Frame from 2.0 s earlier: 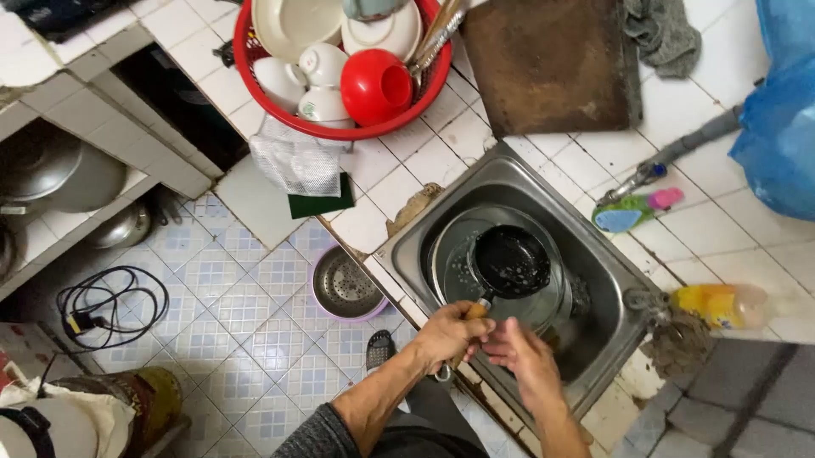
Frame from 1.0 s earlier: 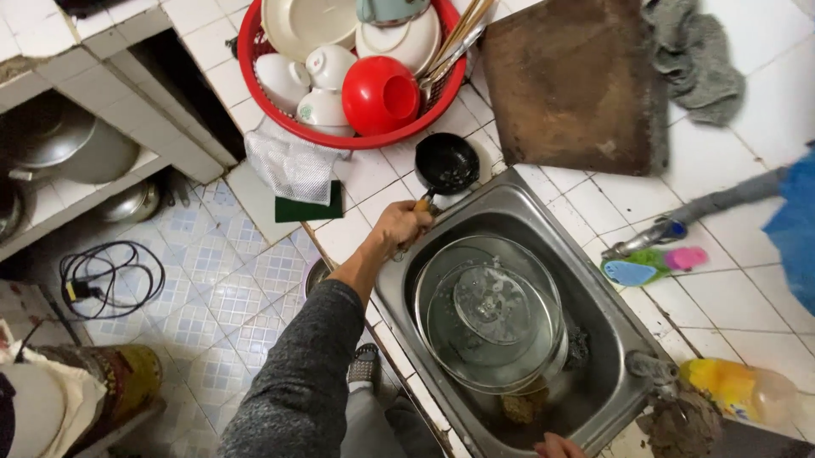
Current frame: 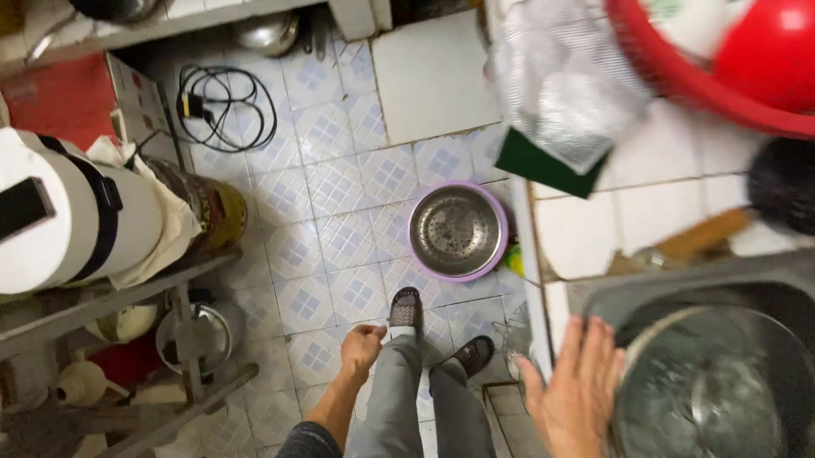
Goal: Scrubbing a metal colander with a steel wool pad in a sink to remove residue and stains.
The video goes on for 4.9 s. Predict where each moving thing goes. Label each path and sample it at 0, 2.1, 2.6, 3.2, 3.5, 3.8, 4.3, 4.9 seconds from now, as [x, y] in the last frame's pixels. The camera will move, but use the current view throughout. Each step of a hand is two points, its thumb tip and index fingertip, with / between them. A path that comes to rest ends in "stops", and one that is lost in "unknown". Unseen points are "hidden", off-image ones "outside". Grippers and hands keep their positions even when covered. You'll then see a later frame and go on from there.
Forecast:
metal colander: [456, 230] [359, 258] [431, 315] outside outside outside outside outside
left hand: [385, 325]/[382, 330] [344, 308]/[349, 313] [353, 374]/[358, 362] outside outside outside outside outside
right hand: [521, 363]/[579, 321] [527, 351]/[582, 321] [594, 420]/[622, 383] outside outside outside outside outside

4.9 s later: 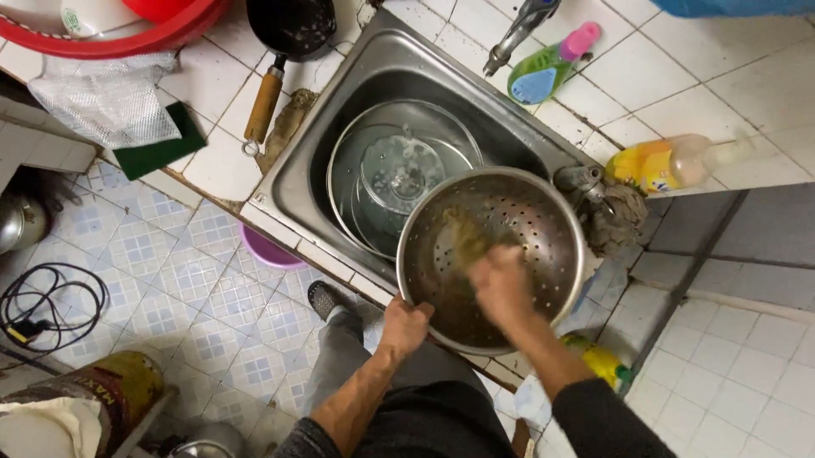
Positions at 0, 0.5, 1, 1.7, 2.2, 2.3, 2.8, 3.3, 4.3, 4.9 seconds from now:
metal colander: [490, 260] [490, 252] [481, 240] [482, 239] [479, 242] [479, 238] [489, 268] [447, 268] [462, 271] [487, 267]
brown fibrous scrubbing cloth: [466, 242] [447, 265] [487, 245] [430, 229] [477, 204] [431, 235] [486, 189] [420, 171] stops
steel wool pad: hidden hidden hidden hidden hidden hidden hidden hidden [597, 227] [499, 272]
left hand: [430, 308]/[430, 307] [433, 300]/[434, 300] [425, 296]/[425, 291] [423, 299]/[426, 298] [429, 297]/[430, 301] [425, 300]/[425, 306] [433, 304]/[430, 306] [395, 325]/[397, 307] [399, 322]/[402, 304] [421, 322]/[422, 301]
right hand: [481, 262]/[494, 256] [472, 288]/[466, 281] [498, 274]/[504, 270] [435, 252]/[433, 240] [474, 237]/[473, 223] [440, 255]/[438, 246] [479, 203]/[485, 172] [544, 201]/[535, 177] [595, 252]/[612, 199] [492, 291]/[492, 277]

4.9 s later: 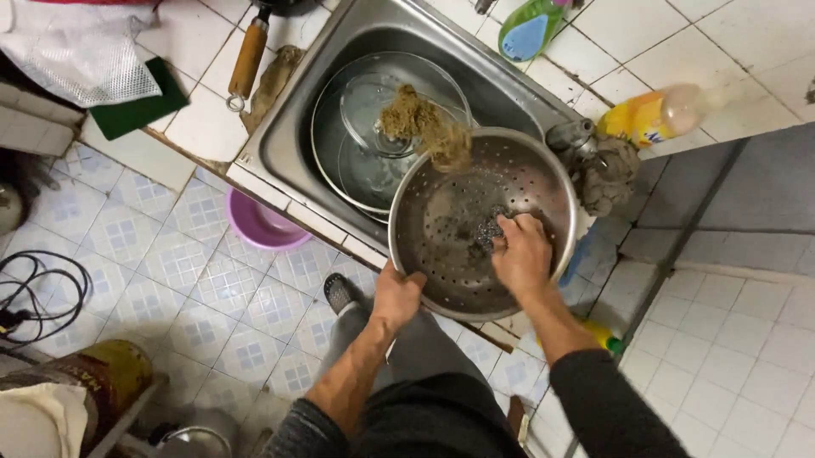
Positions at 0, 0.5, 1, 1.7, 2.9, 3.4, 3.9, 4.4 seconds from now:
steel wool pad: [494, 233] [478, 252] [503, 238] [479, 205] [431, 220] [465, 181] [454, 179] [446, 197]
left hand: [418, 281]/[418, 261] [422, 285]/[419, 267] [424, 286]/[416, 265] [423, 289]/[418, 266] [424, 286]/[423, 267] [428, 286]/[432, 269] [425, 289]/[431, 277] [427, 288]/[432, 280]
right hand: [487, 254]/[487, 240] [495, 254]/[492, 254] [493, 261]/[503, 225] [462, 229]/[459, 217] [429, 243]/[429, 238] [457, 194]/[463, 176] [446, 196]/[458, 179] [438, 210]/[440, 196]

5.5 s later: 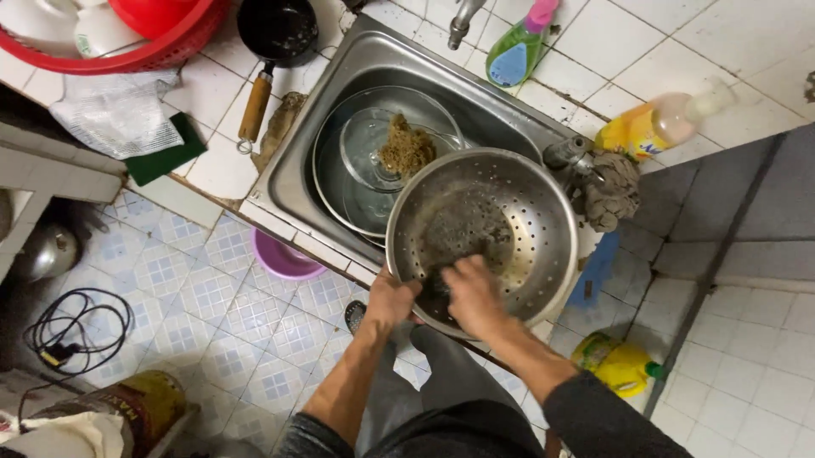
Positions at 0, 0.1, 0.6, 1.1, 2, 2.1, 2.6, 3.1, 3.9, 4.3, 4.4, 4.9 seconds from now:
metal colander: [481, 242] [489, 248] [484, 250] [478, 242] [480, 243] [482, 246] [477, 243] [478, 240] [533, 191] [497, 209] [481, 197] [448, 209]
steel wool pad: [441, 279] [435, 250] [444, 249] [501, 223] [507, 235] [489, 251] [463, 263] [590, 239] [626, 265] [594, 286] [590, 268] [593, 217]
left hand: [421, 287]/[416, 272] [423, 293]/[421, 279] [425, 295]/[425, 278] [420, 292]/[419, 276] [423, 294]/[425, 277] [425, 295]/[427, 276] [424, 295]/[424, 275] [424, 300]/[422, 281] [360, 205]/[422, 218] [384, 212]/[409, 206] [371, 209]/[405, 200] [370, 221]/[390, 218]
right hand: [460, 280]/[457, 263] [445, 270]/[442, 254] [454, 256]/[453, 241] [484, 256]/[487, 240] [506, 257]/[507, 251] [488, 263]/[491, 259] [466, 283]/[466, 274] [576, 243]/[600, 219] [628, 270]/[646, 241] [610, 288]/[591, 265] [602, 282]/[600, 251] [593, 228]/[616, 191]

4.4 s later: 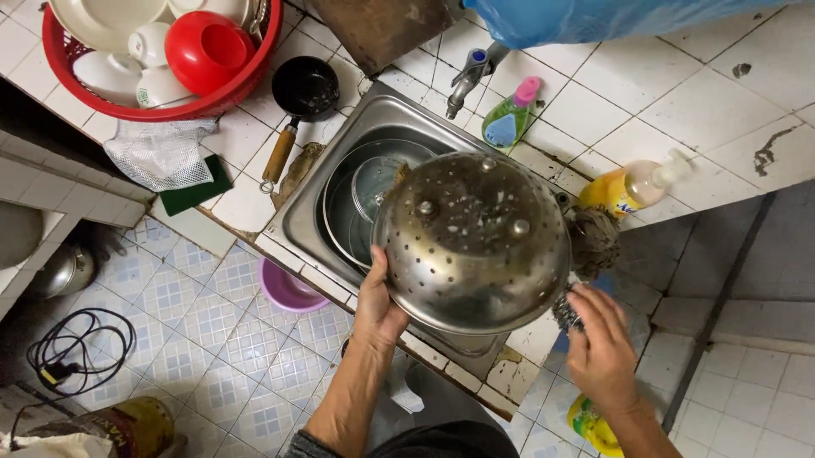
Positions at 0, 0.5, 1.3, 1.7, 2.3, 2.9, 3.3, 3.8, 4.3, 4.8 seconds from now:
metal colander: [471, 242] [442, 251] [426, 274] [424, 266] [449, 232] [452, 231] [449, 236] [441, 229] [441, 227] [442, 237]
steel wool pad: [568, 310] [566, 264] [447, 278] [480, 273] [481, 264] [483, 238] [489, 230] [453, 224] [426, 229] [433, 215]
left hand: [374, 247]/[405, 241] [373, 258]/[391, 257] [396, 268]/[391, 272] [390, 263]/[378, 268] [445, 245]/[414, 248] [449, 240]/[418, 248] [447, 238]/[412, 245] [436, 239]/[405, 246] [437, 242]/[407, 249] [445, 249]/[415, 255]
right hand: [579, 324]/[576, 295] [567, 274]/[586, 242] [463, 280]/[453, 267] [472, 287]/[483, 253] [479, 268]/[485, 249] [485, 243]/[485, 229] [490, 236]/[488, 223] [464, 221]/[450, 209] [440, 230]/[428, 233] [431, 237]/[426, 226]

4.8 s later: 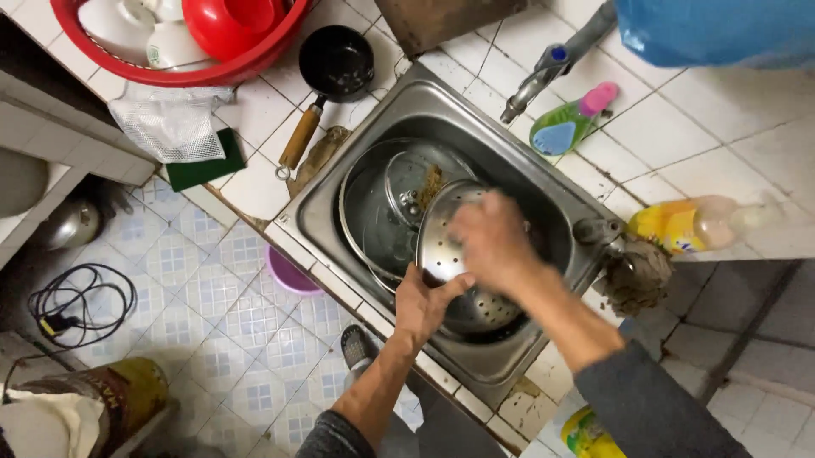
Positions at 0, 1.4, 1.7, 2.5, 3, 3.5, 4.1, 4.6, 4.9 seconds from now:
metal colander: [474, 254] [496, 236] [492, 241] [519, 249] [503, 252] [492, 258] [495, 246] [513, 263] [493, 254]
steel wool pad: [466, 226] [457, 266] [464, 257] [472, 280] [466, 279] [490, 226] [463, 276] [515, 239] [458, 283]
left hand: [478, 271]/[439, 268] [493, 296]/[455, 284] [483, 293]/[449, 283] [507, 308]/[465, 294] [495, 319]/[465, 262] [496, 322]/[457, 289] [483, 320]/[444, 286] [487, 339]/[454, 299] [494, 322]/[461, 247]
right hand: [460, 252]/[457, 239] [477, 261]/[464, 245] [471, 260]/[463, 243] [488, 282]/[475, 261] [480, 300]/[469, 272] [484, 246]/[481, 226] [467, 274]/[458, 254] [499, 253]/[502, 226] [470, 298]/[456, 272]

